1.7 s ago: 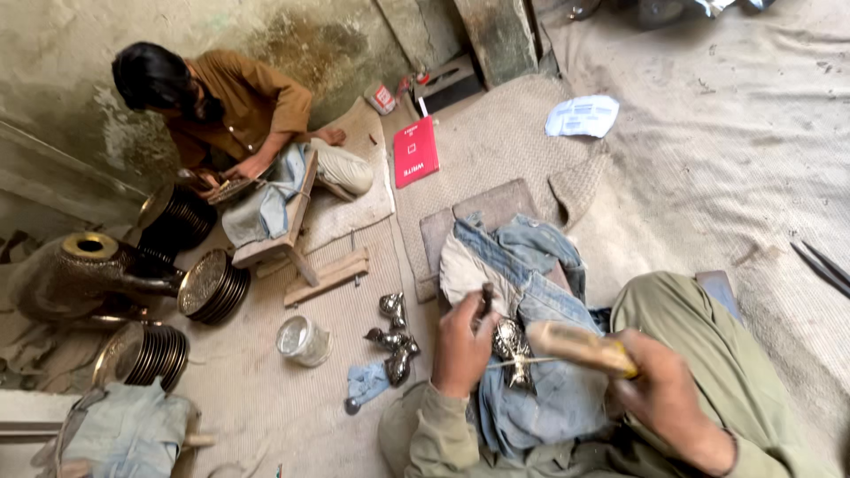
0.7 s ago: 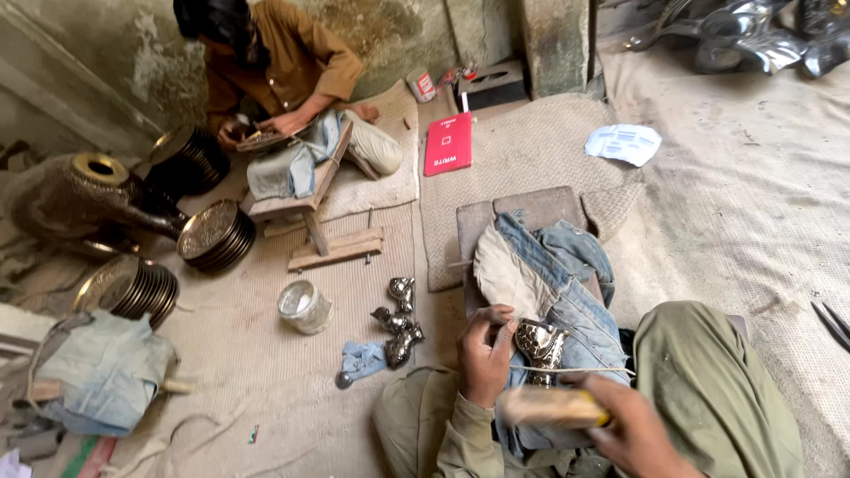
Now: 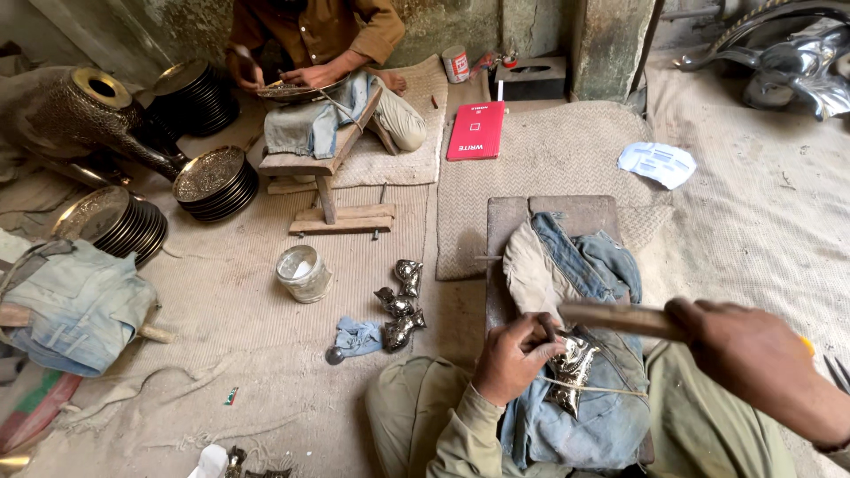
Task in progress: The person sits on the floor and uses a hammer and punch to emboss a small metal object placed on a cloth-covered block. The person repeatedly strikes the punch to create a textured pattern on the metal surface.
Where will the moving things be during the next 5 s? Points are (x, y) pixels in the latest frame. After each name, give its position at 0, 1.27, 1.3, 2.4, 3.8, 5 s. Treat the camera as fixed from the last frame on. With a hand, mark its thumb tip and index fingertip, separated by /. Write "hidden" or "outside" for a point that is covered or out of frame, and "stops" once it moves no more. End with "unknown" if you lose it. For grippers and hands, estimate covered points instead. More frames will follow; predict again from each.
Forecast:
flat bar hammer with yellow handle: (671, 325) (677, 314) (677, 315) (667, 303) (594, 360) (634, 341)
dark metal punch: (550, 335) (552, 329) (551, 331) (547, 332) (539, 333) (522, 330)
shiny embossed metal figurine: (571, 372) (571, 372) (571, 372) (571, 372) (575, 367) (585, 352)
left hand: (562, 344)/(556, 326) (566, 341)/(558, 324) (567, 341)/(557, 326) (560, 345)/(551, 327) (546, 336)/(541, 318) (546, 336)/(527, 326)
right hand: (686, 329)/(672, 314) (694, 324)/(673, 293) (698, 325)/(674, 293) (694, 320)/(668, 279) (574, 385)/(586, 343) (638, 375)/(632, 320)

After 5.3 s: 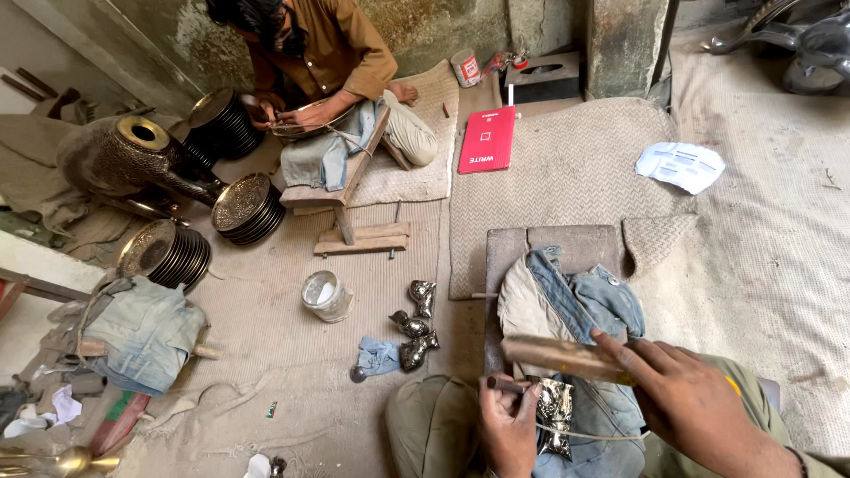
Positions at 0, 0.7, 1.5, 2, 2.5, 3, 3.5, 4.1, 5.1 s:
flat bar hammer with yellow handle: (614, 366) (584, 367) (590, 369) (588, 369) (591, 368) (591, 369) (609, 372) (631, 363) (625, 361)
dark metal punch: (511, 386) (517, 410) (517, 410) (515, 408) (513, 409) (514, 411) (514, 403) (528, 379) (529, 382)
left hand: (534, 388)/(514, 381) (534, 389)/(514, 375) (532, 389)/(511, 375) (530, 388)/(510, 376) (531, 388)/(515, 377) (530, 390)/(509, 376) (531, 391)/(513, 376) (544, 387)/(533, 375) (545, 386)/(538, 378)
right hand: (642, 391)/(592, 320) (611, 386)/(542, 337) (605, 387)/(540, 338) (607, 391)/(544, 336) (603, 387)/(548, 340) (610, 385)/(553, 338) (623, 390)/(569, 337) (632, 380)/(617, 342) (646, 371)/(626, 341)

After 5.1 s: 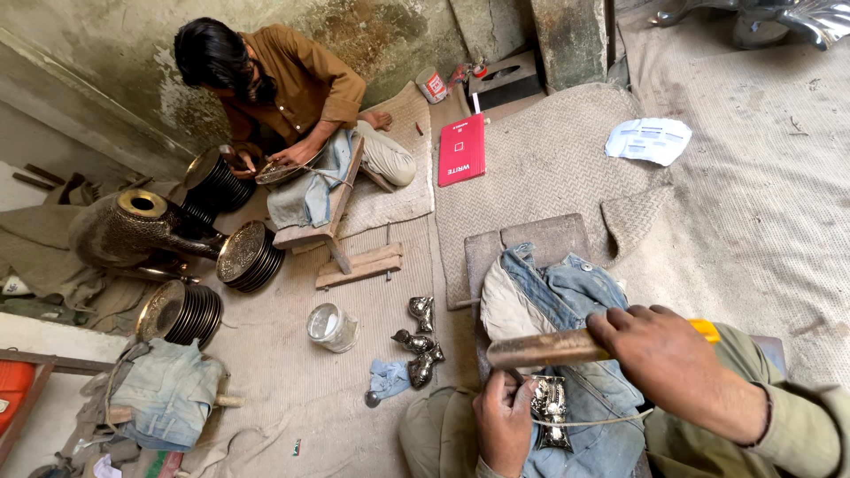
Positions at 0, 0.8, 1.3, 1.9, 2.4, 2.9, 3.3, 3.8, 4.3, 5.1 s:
flat bar hammer with yellow handle: (600, 344) (601, 343) (599, 345) (607, 349) (636, 353) (606, 335) (627, 345) (645, 332) (640, 333) (629, 333)
dark metal punch: (517, 380) (517, 380) (518, 383) (521, 380) (491, 363) (504, 363) (532, 349) stops
left hand: (532, 381)/(525, 374) (533, 381)/(527, 380) (535, 385)/(525, 387) (537, 384)/(531, 376) (510, 368)/(494, 353) (525, 372)/(509, 350) (540, 377)/(545, 342) (539, 373)/(549, 344) (539, 375)/(551, 348) (542, 379)/(553, 353)
right hand: (622, 351)/(598, 325) (623, 352)/(599, 327) (618, 348)/(591, 321) (620, 357)/(601, 325) (637, 384)/(634, 343) (612, 365)/(594, 312) (630, 369)/(618, 315) (654, 355)/(631, 314) (659, 344)/(623, 314) (648, 338)/(601, 306)

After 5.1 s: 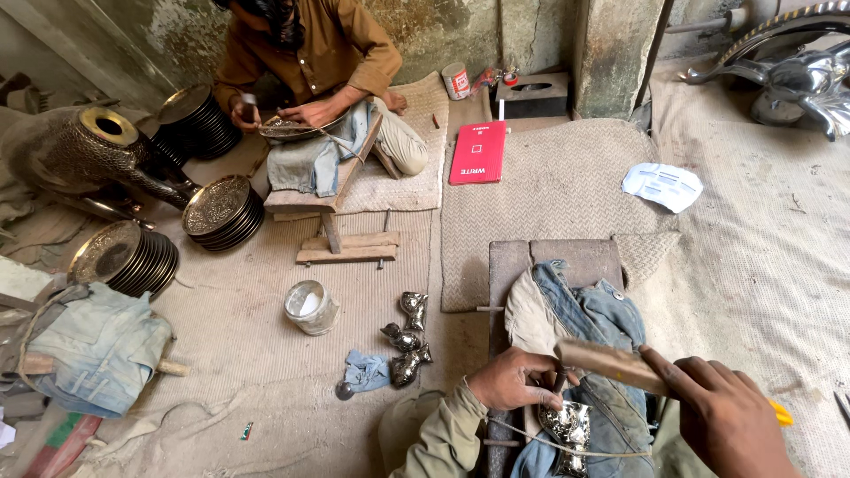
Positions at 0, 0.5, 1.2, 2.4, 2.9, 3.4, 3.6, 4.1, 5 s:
flat bar hammer with yellow handle: (664, 378) (664, 378) (656, 391) (660, 381) (624, 315) (625, 334) (624, 331) (627, 332) (623, 324)
dark metal punch: (559, 380) (558, 379) (556, 384) (528, 373) (536, 368) stops
left hand: (562, 410)/(574, 384) (560, 409)/(574, 384) (561, 413)/(571, 392) (552, 391)/(536, 368) (558, 391)/(546, 364) stops
right hand: (680, 386)/(639, 346) (675, 396)/(651, 351) (671, 402)/(643, 359) (671, 417)/(663, 356) (644, 347)/(611, 284) (647, 347)/(589, 306) (646, 342)/(592, 303) (642, 344)/(599, 302) (644, 344)/(612, 300)

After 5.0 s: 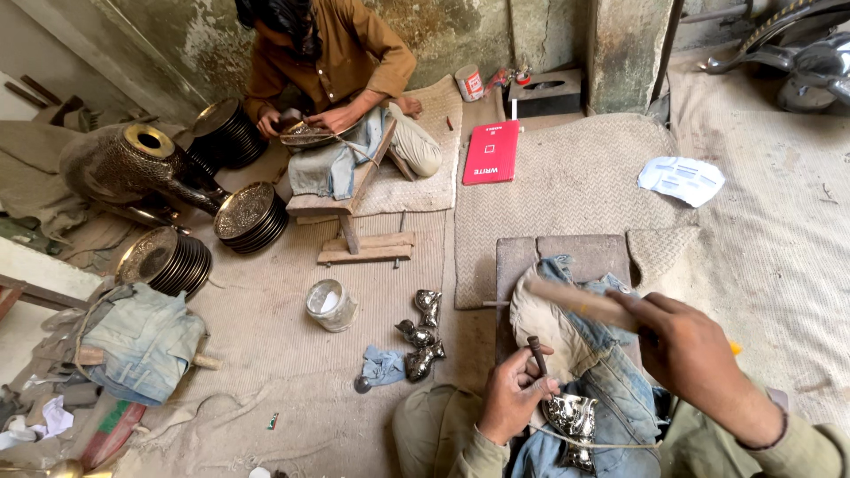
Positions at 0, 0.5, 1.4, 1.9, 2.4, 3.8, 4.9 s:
flat bar hammer with yellow handle: (624, 315) (609, 313) (629, 340) (637, 324) (627, 348) (636, 329) (621, 334)
dark metal punch: (539, 358) (532, 362) (557, 364) (561, 363) (561, 365) (562, 366) (549, 365)
left hand: (556, 380)/(551, 353) (556, 384)/(543, 367) (572, 389)/(568, 358) (576, 389)/(571, 364) (574, 388)/(572, 363) (573, 391)/(577, 361) (568, 391)/(557, 372)
right hand: (645, 335)/(612, 291) (634, 330)/(593, 284) (629, 357)/(633, 327) (625, 349)/(632, 332) (639, 360)/(626, 328) (637, 352)/(640, 336) (633, 340)/(614, 314)

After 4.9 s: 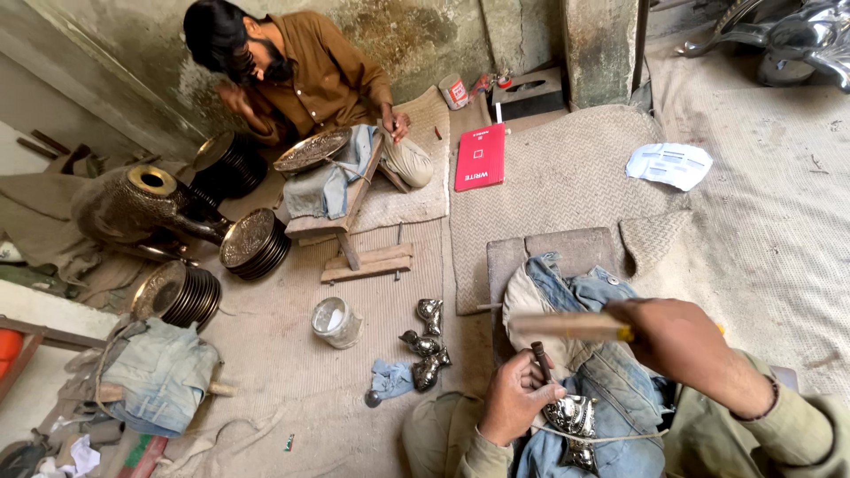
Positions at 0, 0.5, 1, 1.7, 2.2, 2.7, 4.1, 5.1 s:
flat bar hammer with yellow handle: (611, 327) (648, 355) (656, 357) (661, 355) (658, 359) (662, 363) (663, 367) (668, 387)
dark metal punch: (543, 364) (563, 375) (565, 377) (568, 374) (569, 371) (568, 375) (566, 383) (557, 383)
left hand: (563, 388)/(551, 370) (575, 395)/(567, 374) (578, 398)/(568, 377) (578, 396)/(576, 368) (578, 396)/(579, 364) (577, 399)/(581, 366) (577, 402)/(575, 379) (571, 395)/(565, 375)
right hand: (623, 332)/(602, 307) (650, 377)/(639, 346) (669, 376)/(656, 338) (667, 373)/(653, 338) (662, 381)/(648, 345) (667, 375)/(654, 347) (671, 381)/(654, 343) (681, 405)/(664, 363)

